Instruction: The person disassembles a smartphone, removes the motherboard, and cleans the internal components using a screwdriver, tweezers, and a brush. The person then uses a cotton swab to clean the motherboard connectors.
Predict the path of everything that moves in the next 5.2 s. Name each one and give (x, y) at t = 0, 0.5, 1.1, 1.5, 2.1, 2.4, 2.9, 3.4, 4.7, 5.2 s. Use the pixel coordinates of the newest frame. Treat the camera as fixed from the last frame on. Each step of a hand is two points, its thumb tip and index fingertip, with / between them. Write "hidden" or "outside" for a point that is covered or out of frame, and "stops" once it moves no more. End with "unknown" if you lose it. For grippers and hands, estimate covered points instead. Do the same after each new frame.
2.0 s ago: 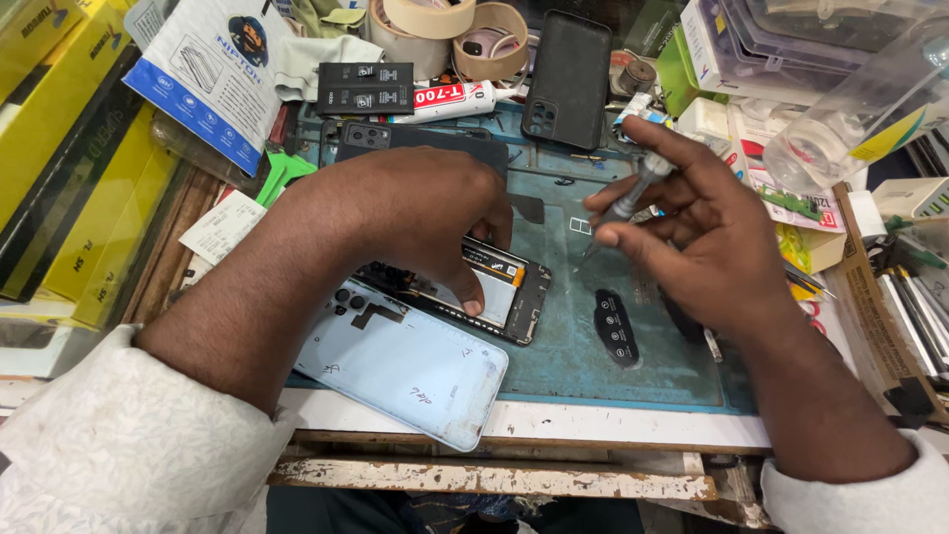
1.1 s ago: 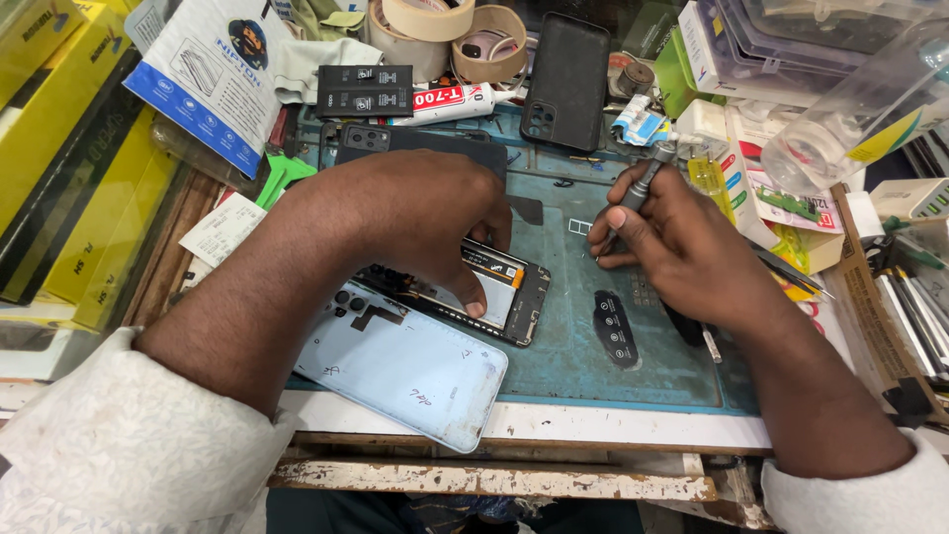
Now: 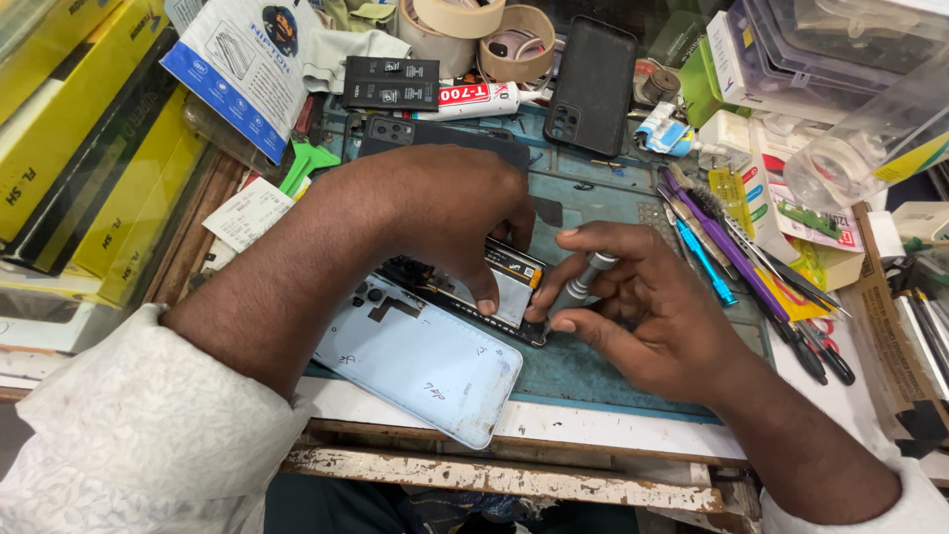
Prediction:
gray precision screwdriver: (578, 288) (580, 289) (584, 303) (577, 306) (586, 303) (586, 307) (584, 303) (585, 298) (623, 230) (623, 222)
right hand: (562, 324)/(564, 240) (558, 324)/(566, 243) (561, 348)/(575, 269) (573, 338)/(561, 284) (564, 332)/(560, 260) (561, 348)/(555, 269) (584, 332)/(563, 264) (563, 328)/(557, 244) (600, 259)/(635, 148) (604, 247)/(612, 185)

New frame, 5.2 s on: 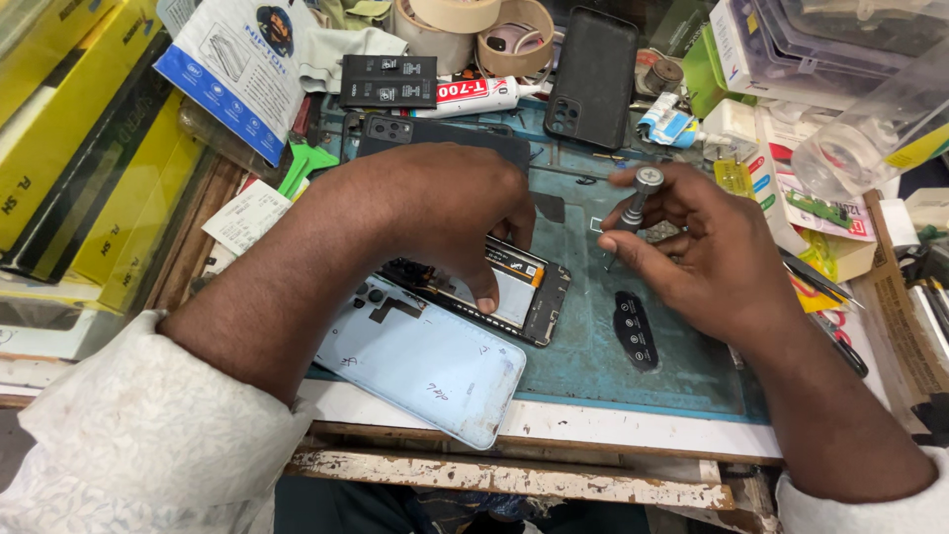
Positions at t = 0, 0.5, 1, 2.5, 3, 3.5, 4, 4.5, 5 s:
gray precision screwdriver: (630, 217) (665, 197) (629, 236) (583, 265) (587, 265) (579, 273) (573, 278) (573, 276) (579, 265)
right hand: (610, 243)/(618, 179) (644, 210)/(650, 194) (602, 269)/(607, 227) (550, 300)/(584, 217) (552, 298)/(585, 216) (558, 308)/(567, 232) (548, 311)/(561, 238) (552, 322)/(559, 221) (559, 292)/(562, 207)

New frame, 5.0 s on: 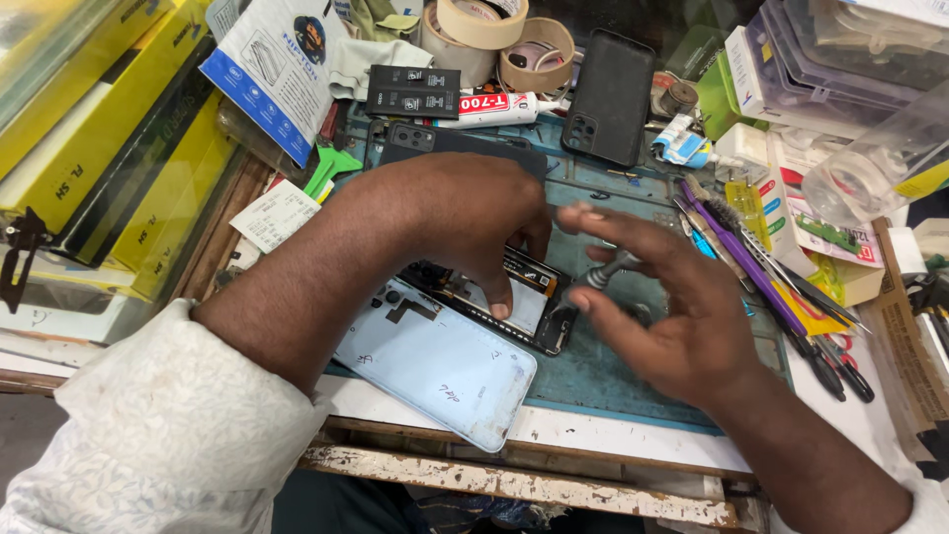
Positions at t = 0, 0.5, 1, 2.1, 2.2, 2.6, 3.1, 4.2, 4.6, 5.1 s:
gray precision screwdriver: (598, 276) (597, 268) (600, 269) (682, 203) (683, 203) (685, 203) (627, 325) (685, 254) stops
thin metal pry tool: hidden hidden hidden (749, 344) (749, 344) (749, 344) (749, 344) (749, 344) (757, 326) (789, 296)
right hand: (576, 301)/(584, 219) (601, 290)/(596, 203) (628, 297)/(594, 201) (670, 218)/(692, 179) (672, 214)/(697, 169) (675, 211)/(702, 174) (629, 359)/(608, 324) (694, 238)/(704, 225) (717, 283)/(733, 279) (785, 252)/(784, 249)

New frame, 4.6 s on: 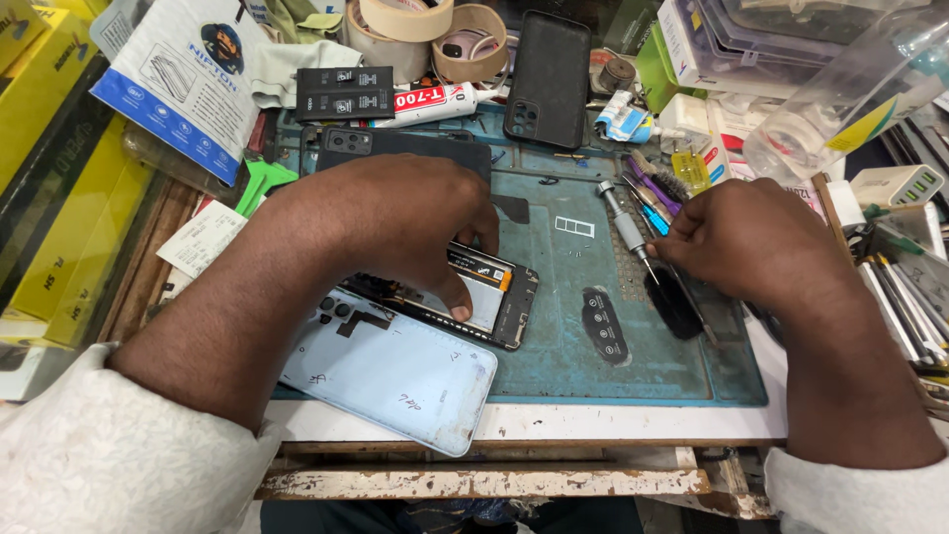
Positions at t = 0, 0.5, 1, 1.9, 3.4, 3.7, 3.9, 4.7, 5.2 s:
thin metal pry tool: (691, 298) (715, 266) (627, 314) (570, 407) (557, 435) (556, 435) (556, 442) (556, 449) (560, 450)
left hand: (460, 326)/(489, 251) (460, 326)/(490, 252) (464, 336)/(512, 264) (464, 324)/(499, 258) (468, 340)/(499, 262) stops
right hand: (666, 255)/(681, 249) (725, 218)/(724, 215) (632, 342)/(601, 318) (583, 381)/(561, 349) (579, 405)/(553, 362) (576, 411)/(553, 367) (572, 407)/(551, 366) (563, 408)/(549, 376) (556, 397)/(545, 369)

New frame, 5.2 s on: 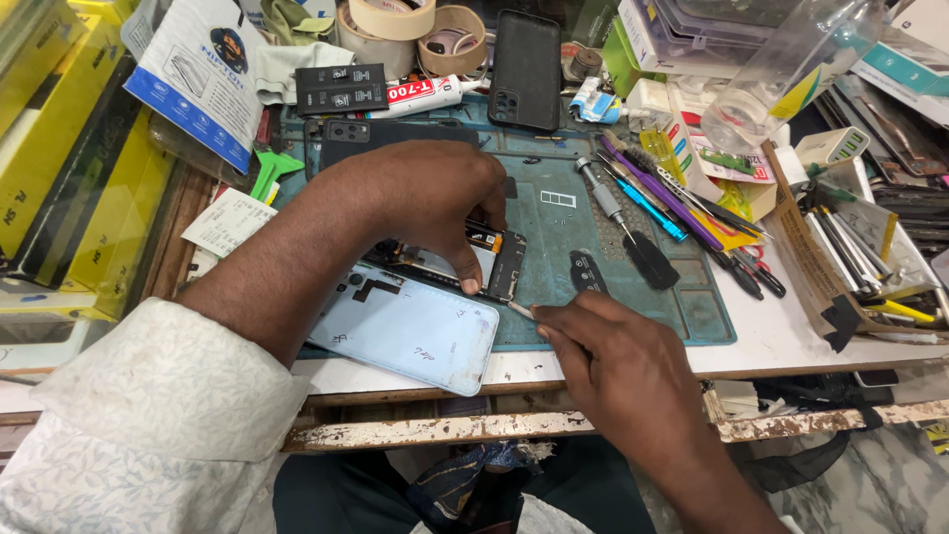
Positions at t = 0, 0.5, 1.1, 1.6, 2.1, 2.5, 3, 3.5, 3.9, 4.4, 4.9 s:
thin metal pry tool: (552, 325) (545, 320) (545, 316) (549, 318) (553, 316) (549, 313) (589, 320) (545, 307) (553, 314) (570, 319) (553, 322)
right hand: (545, 333)/(535, 312) (558, 345)/(532, 308) (531, 319)/(548, 318) (531, 322)/(545, 318) (530, 320)/(547, 311) (517, 320)/(540, 316) (523, 312)/(538, 308) (515, 309)/(537, 306) (525, 316)/(536, 299) (523, 314)/(541, 305) (527, 323)/(541, 308)

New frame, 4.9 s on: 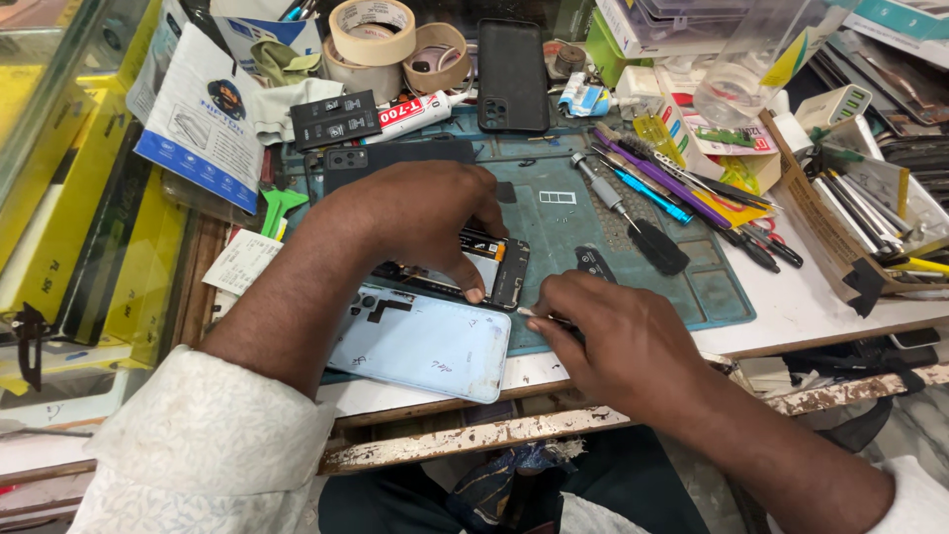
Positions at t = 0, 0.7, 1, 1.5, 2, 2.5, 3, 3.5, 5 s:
thin metal pry tool: (564, 325) (575, 262) (577, 259) (589, 258) (583, 252) (606, 292) hidden hidden hidden
black phone speaker cover: (512, 274) (512, 274) (512, 274) (511, 271) (560, 303) (560, 306) (588, 188) (532, 166) (525, 142)
left hand: (466, 303)/(498, 233) (468, 302)/(525, 229) (471, 304)/(523, 229) (468, 303)/(523, 229) (469, 304)/(525, 231) (470, 303)/(527, 226) (498, 245)/(506, 200) (516, 204)/(502, 198) (486, 180)/(504, 130)
right hand: (538, 329)/(551, 312) (555, 268)/(553, 261) (550, 264)/(551, 257) (548, 259)/(552, 248) (553, 252)/(557, 239) (556, 339)/(535, 268) (579, 196)/(572, 153) (542, 147)/(544, 128) (567, 151)/(565, 110)

